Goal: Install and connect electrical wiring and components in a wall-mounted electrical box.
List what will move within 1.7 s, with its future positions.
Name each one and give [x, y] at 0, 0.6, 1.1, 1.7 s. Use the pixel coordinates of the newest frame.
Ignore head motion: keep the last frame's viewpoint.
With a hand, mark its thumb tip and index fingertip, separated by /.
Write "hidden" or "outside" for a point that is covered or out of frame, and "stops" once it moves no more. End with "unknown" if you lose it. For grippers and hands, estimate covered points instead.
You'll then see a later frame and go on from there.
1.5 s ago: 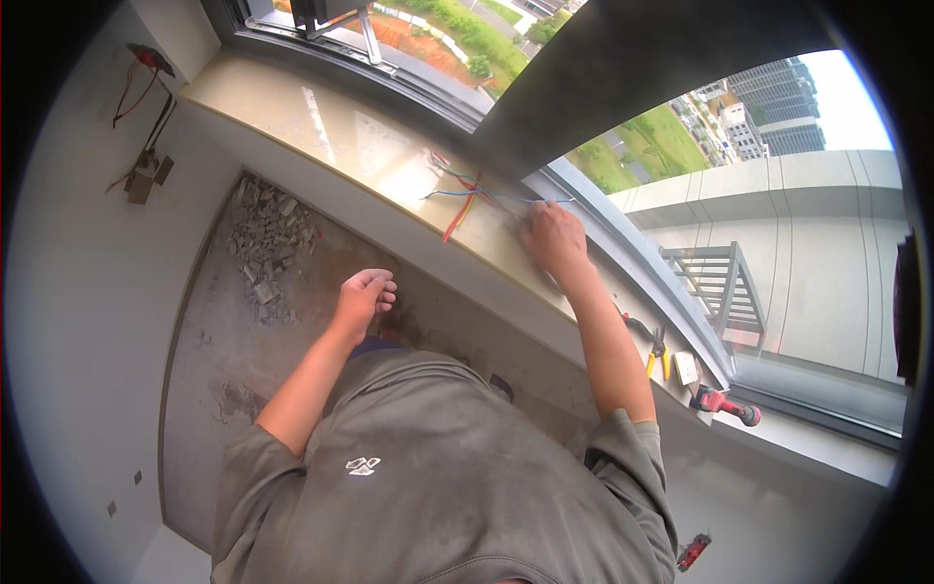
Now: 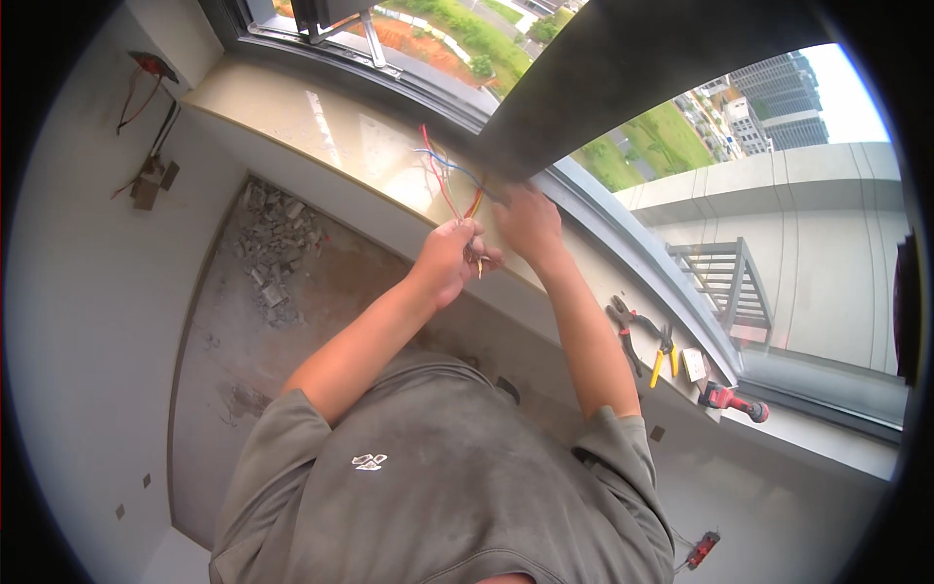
bunch of colored electrical wires: [454, 197] [433, 208] [422, 217] [425, 232]
left hand: [470, 222]/[480, 230] [440, 229]/[450, 239] [430, 234]/[445, 236] [444, 270]/[457, 274]
right hand: [502, 203]/[508, 197] [474, 208]/[488, 211] [469, 226]/[479, 225] [462, 304]/[464, 294]

